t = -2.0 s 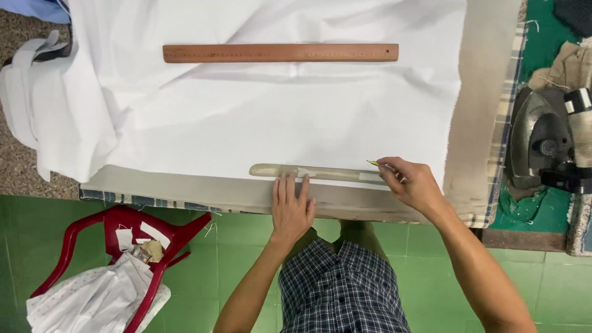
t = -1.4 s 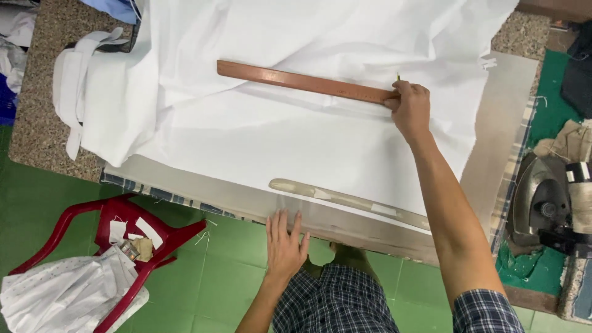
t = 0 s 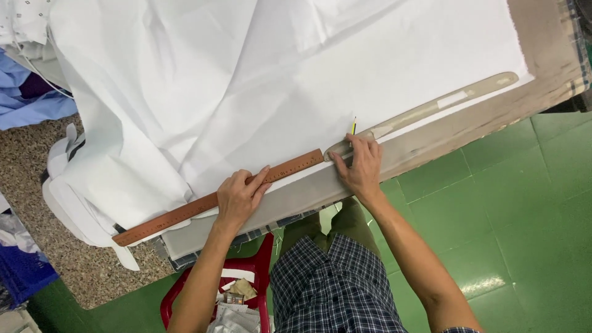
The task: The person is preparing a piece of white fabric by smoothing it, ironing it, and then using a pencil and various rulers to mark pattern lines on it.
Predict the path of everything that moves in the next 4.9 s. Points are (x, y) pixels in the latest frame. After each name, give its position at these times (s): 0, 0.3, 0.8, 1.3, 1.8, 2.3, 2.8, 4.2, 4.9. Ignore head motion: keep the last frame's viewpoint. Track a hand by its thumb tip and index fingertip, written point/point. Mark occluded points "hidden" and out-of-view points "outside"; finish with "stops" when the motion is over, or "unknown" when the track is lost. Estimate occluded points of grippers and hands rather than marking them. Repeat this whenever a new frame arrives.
brown wooden ruler: (220, 197) (265, 200) (282, 203) (271, 199) (221, 141) (226, 136) stops
beige curved pattern template: (421, 112) (432, 50) (432, 50) (432, 50) (404, 114) (412, 113) (409, 119) (419, 99) (361, 130)
yellow pencil: (352, 129) (366, 140) (366, 138) (372, 141) (441, 72) (444, 92) (438, 97) (450, 85) (311, 141)
left hand: (268, 184)/(268, 171) (306, 176)/(303, 164) (316, 175)/(313, 163) (306, 170)/(302, 157) (250, 114)/(242, 95) (371, 151)/(348, 136) (373, 150)/(343, 139) (370, 153)/(344, 139) (371, 158)/(344, 139)
right hand: (331, 153)/(347, 135) (368, 145)/(367, 136) (370, 141)/(367, 137) (374, 146)/(369, 142) (429, 99)/(432, 85) (438, 121)/(438, 102) (437, 125)/(432, 106) (442, 104)/(445, 95) (308, 147)/(307, 144)

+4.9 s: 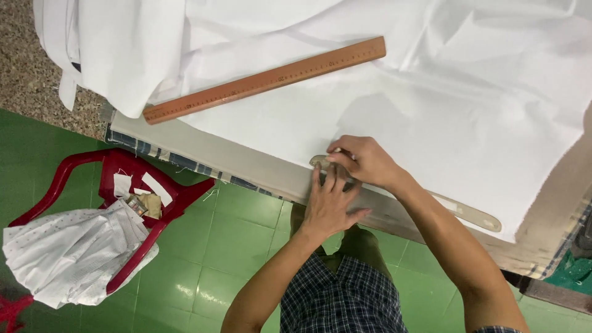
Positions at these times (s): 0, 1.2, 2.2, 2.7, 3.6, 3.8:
beige curved pattern template: (407, 190) (413, 194) (413, 194) (414, 189) (425, 183) (426, 183)
yellow pencil: (338, 153) (459, 216) (333, 180) (384, 203) (480, 246) (484, 248)
left hand: (371, 209)/(363, 174) (340, 185)/(363, 178) (330, 163)/(362, 174) (324, 160)/(364, 171) (423, 216)/(426, 186) (425, 216)/(427, 185)
right hand: (331, 156)/(331, 152) (456, 221)/(459, 208) (341, 187)/(342, 180) outside (479, 248)/(487, 249) (483, 249)/(491, 250)

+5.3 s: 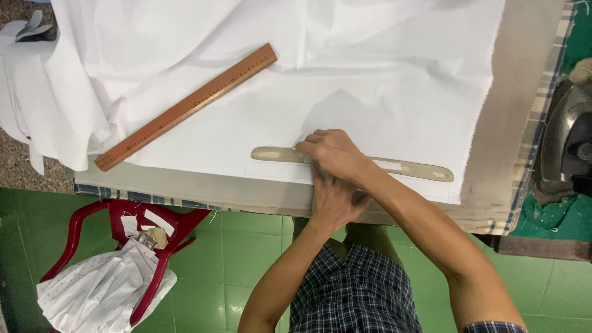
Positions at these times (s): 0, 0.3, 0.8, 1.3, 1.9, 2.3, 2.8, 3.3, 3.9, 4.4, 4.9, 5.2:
brown wooden ruler: (186, 107) (186, 107) (186, 107) (186, 107) (186, 107) (186, 107) (186, 107) (183, 109) (85, 168) (137, 136) stops
beige curved pattern template: (352, 162) (348, 161) (347, 159) (352, 161) (375, 166) (377, 163) (348, 162) (355, 159) (358, 162) (354, 158) stops
yellow pencil: (297, 148) (398, 161) (405, 161) (442, 170) (354, 190) (416, 194) (490, 198) (396, 175) (293, 150) (294, 147) (278, 156) (256, 165)
left hand: (372, 188)/(364, 171) (369, 192)/(369, 166) (429, 205)/(423, 181) (428, 200)/(437, 180) (391, 166)/(433, 175) (391, 158)/(432, 174) (397, 161)/(426, 175) (234, 100)/(216, 75) (149, 169)/(165, 159) (192, 148)/(199, 138) stops
right hand: (306, 149)/(305, 153) (408, 166)/(407, 171) (419, 157)/(416, 166) (454, 177)/(447, 181) (361, 194)/(357, 191) (308, 177)/(313, 188) (482, 206)/(483, 199) (373, 199)/(370, 186) (268, 154)/(282, 148) (267, 151)/(284, 143) (269, 159)/(274, 151) (254, 164)/(254, 163)

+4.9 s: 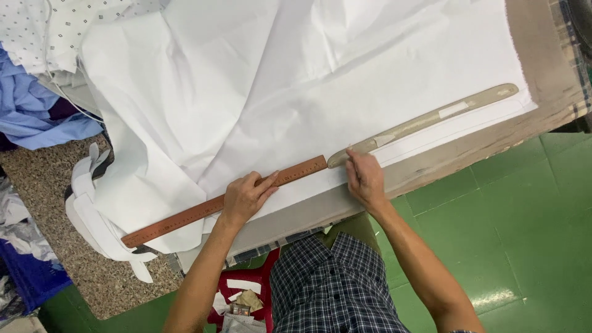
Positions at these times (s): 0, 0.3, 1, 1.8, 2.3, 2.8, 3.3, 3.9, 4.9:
brown wooden ruler: (227, 201) (225, 200) (242, 197) (292, 141) stops
beige curved pattern template: (423, 121) (423, 121) (423, 121) (420, 124) (419, 124) (417, 123) (412, 126) (407, 128) (426, 123)
yellow pencil: (351, 154) (334, 174) (399, 144) (483, 106) (480, 110) (469, 97) (328, 152) (332, 152) (338, 173)
left hand: (275, 187)/(277, 176) (275, 187)/(277, 176) (284, 170)/(287, 156) (397, 166)/(364, 152) (399, 163)/(360, 153) (395, 165)/(366, 149) (390, 165)/(365, 150) (392, 168)/(369, 147) (341, 153)/(367, 150)
right hand: (344, 162)/(345, 153) (332, 173)/(330, 173) (386, 172)/(384, 167) (467, 131)/(472, 113) (467, 131)/(470, 115) (456, 120)/(458, 106) (328, 160)/(325, 158) (335, 154)/(337, 150) (339, 177)/(336, 172)

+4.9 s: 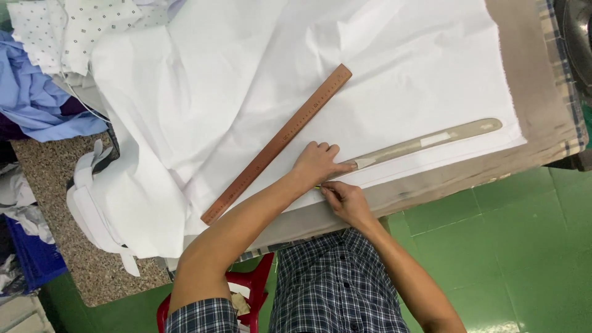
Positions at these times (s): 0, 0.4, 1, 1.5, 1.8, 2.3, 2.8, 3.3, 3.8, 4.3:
beige curved pattern template: (409, 147) (411, 147) (424, 160) (424, 160) (434, 154) (443, 147) (433, 151) (430, 147) (431, 147) (437, 147)
yellow pencil: (324, 188) (388, 162) (486, 157) (537, 159) (551, 140) (501, 119) (499, 121) (519, 86) (369, 156) (468, 131)
left hand: (329, 169)/(354, 168) (328, 171)/(351, 166) (312, 205)/(284, 192) (412, 205)/(396, 182) (436, 183)/(416, 159) (432, 178)/(410, 155) (433, 178)/(411, 157) (448, 176)/(424, 153) (455, 172)/(431, 162) (447, 172)/(436, 150)
right hand: (324, 191)/(322, 186) (391, 172)/(388, 163) (487, 157)/(494, 153) (539, 162)/(541, 159) (549, 145)/(552, 135) (496, 138)/(501, 124) (494, 139)/(498, 126) (523, 91)/(522, 85) (374, 155)/(372, 156) (479, 129)/(478, 138)

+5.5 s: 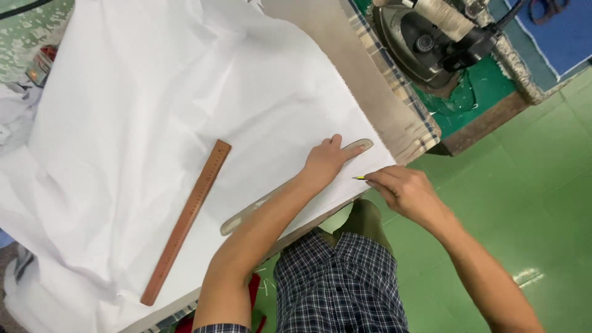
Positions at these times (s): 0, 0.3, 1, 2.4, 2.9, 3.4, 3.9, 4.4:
brown wooden ruler: (187, 221) (187, 221) (187, 221) (129, 286) (137, 276) (138, 275) (125, 282) (147, 244)
beige curved pattern template: (296, 181) (304, 172) (293, 183) stops
yellow pencil: (363, 179) (381, 162) (423, 124) (248, 202) (246, 220) (233, 237) (236, 237) (343, 150)
left hand: (340, 162)/(362, 149) (322, 161)/(360, 147) (328, 153)/(361, 146) (160, 274)/(156, 263) (164, 266)/(164, 255) (166, 265)/(165, 253) (151, 263)/(145, 251) (224, 233)/(210, 225)
right hand: (368, 184)/(364, 183) (286, 208)/(288, 211) (421, 127)/(420, 124) (229, 224)/(243, 205) (241, 224)/(242, 215) (233, 242)/(232, 237) (243, 243)/(238, 240) (344, 172)/(339, 160)

